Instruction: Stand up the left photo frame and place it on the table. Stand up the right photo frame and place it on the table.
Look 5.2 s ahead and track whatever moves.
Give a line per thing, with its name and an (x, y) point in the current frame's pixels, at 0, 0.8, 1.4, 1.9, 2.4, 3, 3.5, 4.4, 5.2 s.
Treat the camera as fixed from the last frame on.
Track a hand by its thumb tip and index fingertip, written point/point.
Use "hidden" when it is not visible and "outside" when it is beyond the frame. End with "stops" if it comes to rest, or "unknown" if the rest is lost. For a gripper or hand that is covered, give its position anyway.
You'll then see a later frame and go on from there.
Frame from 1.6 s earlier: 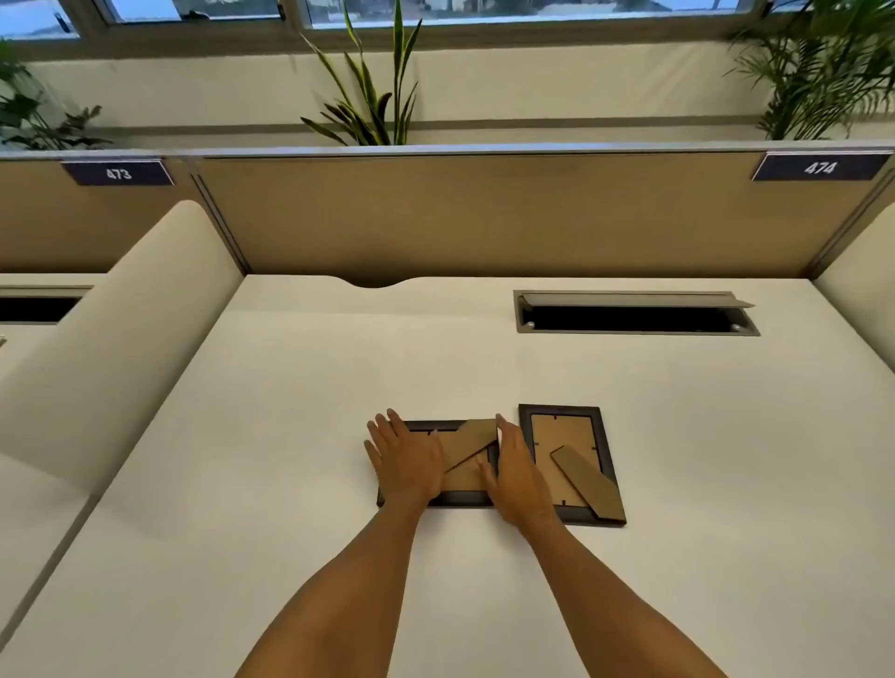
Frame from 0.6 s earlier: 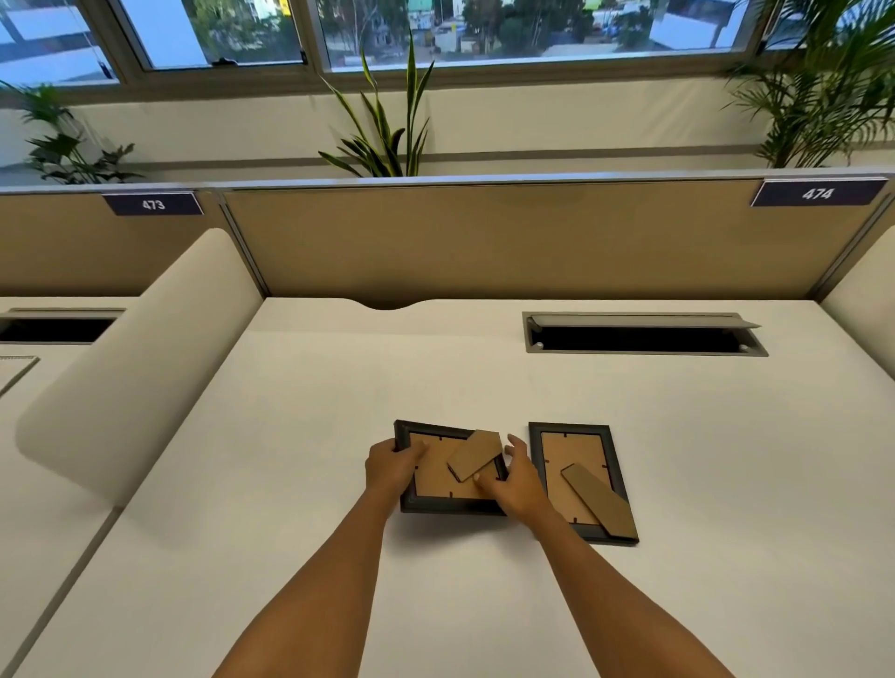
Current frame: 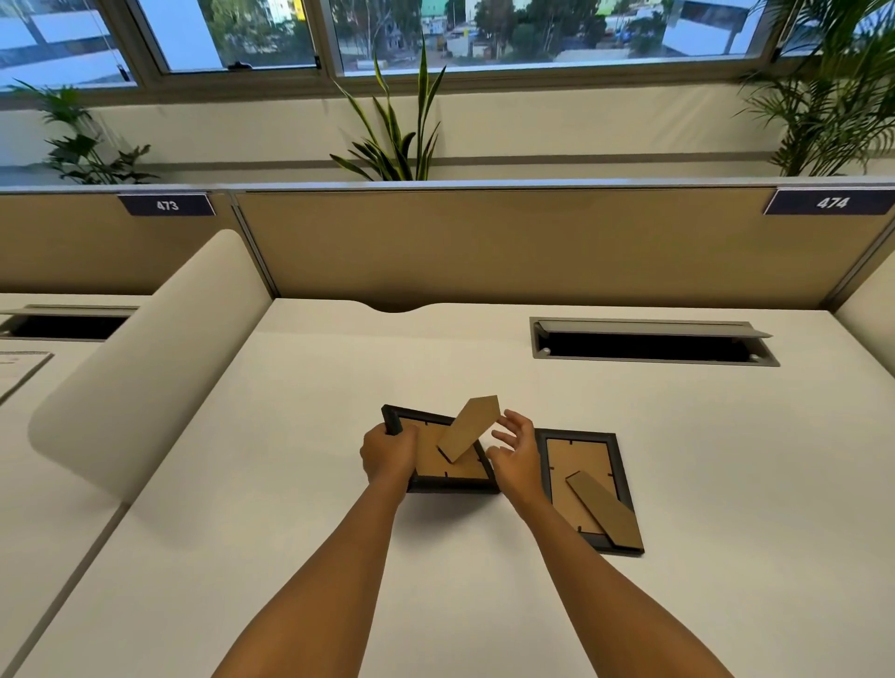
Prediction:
dark wooden photo frame: (441, 450) (441, 425) stops
dark wooden photo frame: (587, 489) (587, 489) (587, 489) (587, 489) (587, 489) (572, 479) (572, 451) (575, 411) (562, 441)
left hand: (408, 436)/(410, 440) (391, 385)/(395, 416) (400, 385)/(402, 417) (402, 424)/(385, 444) (519, 477)/(493, 472) (568, 520)/(544, 499) (585, 490)/(570, 458) (596, 468)/(573, 432) (548, 477)/(504, 439)
right hand: (484, 449)/(502, 415) (476, 450)/(470, 430) (471, 444)/(473, 427) (512, 447)/(519, 435) (578, 493)/(598, 473) (576, 487)/(591, 463) (583, 457)/(587, 432) (579, 430)/(581, 431) (588, 455)/(589, 437)

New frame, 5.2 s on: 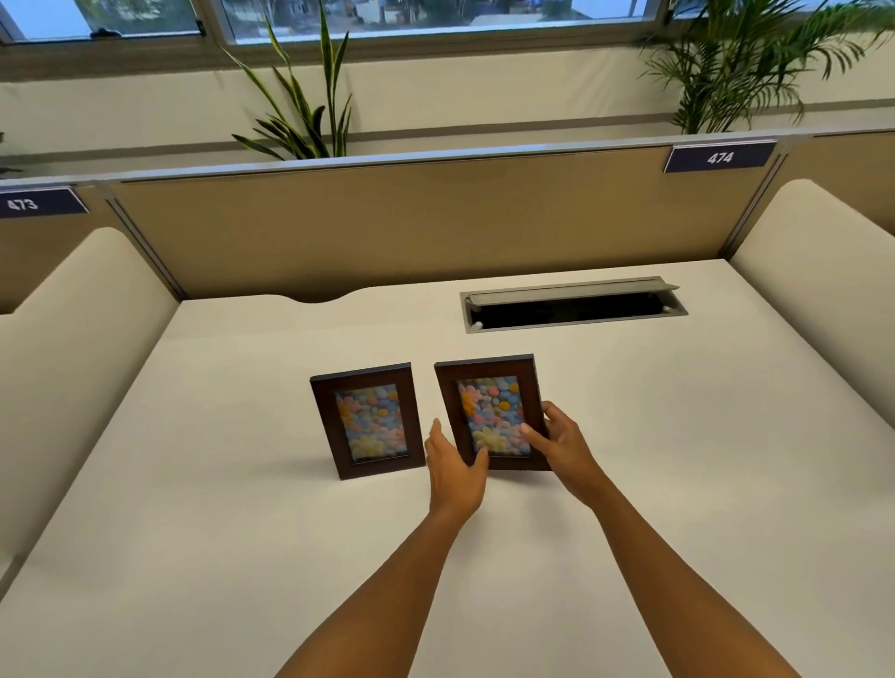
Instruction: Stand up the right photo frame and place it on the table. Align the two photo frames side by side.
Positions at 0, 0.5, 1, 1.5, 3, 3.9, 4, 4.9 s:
dark wooden photo frame: (369, 421) (369, 421) (369, 421) (369, 421) (340, 400) (324, 337) (323, 331) (321, 311)
left hand: (485, 450)/(440, 419) (472, 446)/(442, 415) (465, 458)/(436, 436) (391, 453)/(371, 452) (318, 428)/(307, 426) (311, 370)/(295, 362) (313, 367)/(295, 358) (318, 373)/(291, 341)
right hand: (520, 424)/(520, 405) (502, 420)/(503, 400) (492, 422)/(497, 404) (480, 436)/(501, 408) (355, 483)/(388, 428) (331, 410)/(365, 367) (331, 405)/(365, 361) (334, 385)/(364, 344)

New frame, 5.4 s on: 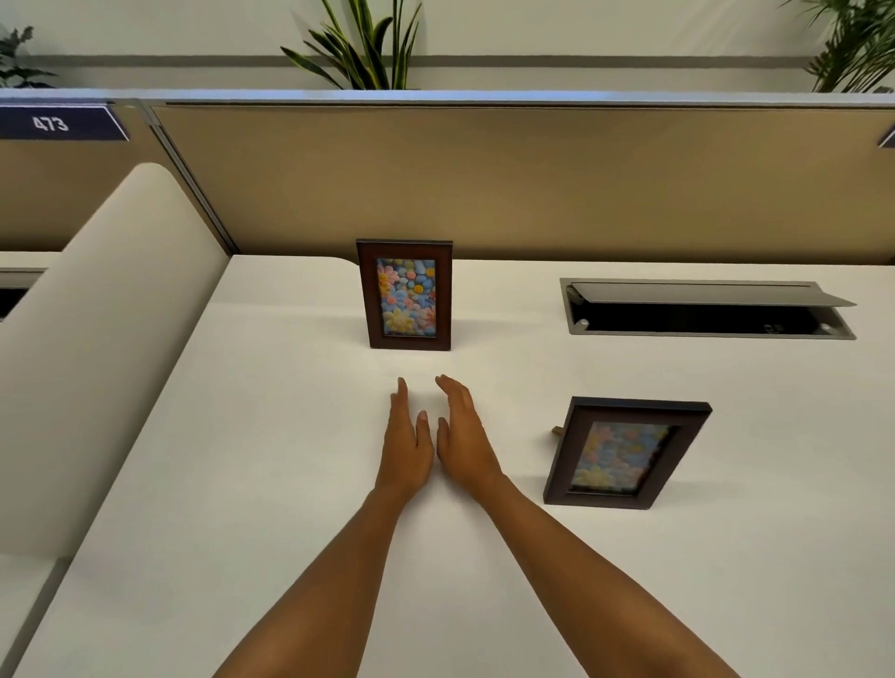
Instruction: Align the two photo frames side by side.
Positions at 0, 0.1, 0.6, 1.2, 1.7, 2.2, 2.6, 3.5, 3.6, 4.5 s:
dark wooden photo frame: (621, 454) (621, 454) (621, 454) (616, 452) (612, 445) (571, 400) (543, 362) (511, 314) (509, 312) (499, 302)
left hand: (422, 412)/(402, 382) (432, 426)/(415, 394) (510, 488)/(499, 450) (565, 491)/(550, 467) (566, 482)/(549, 463) (517, 444)/(509, 419) (499, 418)/(485, 385) (491, 398)/(465, 351) (492, 397)/(465, 349) (500, 395)/(467, 351)
right hand: (443, 417)/(440, 380) (464, 424)/(451, 389) (612, 445)/(603, 427) (651, 499)/(672, 476) (638, 488)/(656, 468) (594, 442)/(615, 424) (570, 399)/(585, 384) (546, 363)/(552, 345) (546, 361)/(551, 343) (538, 350)/(544, 338)

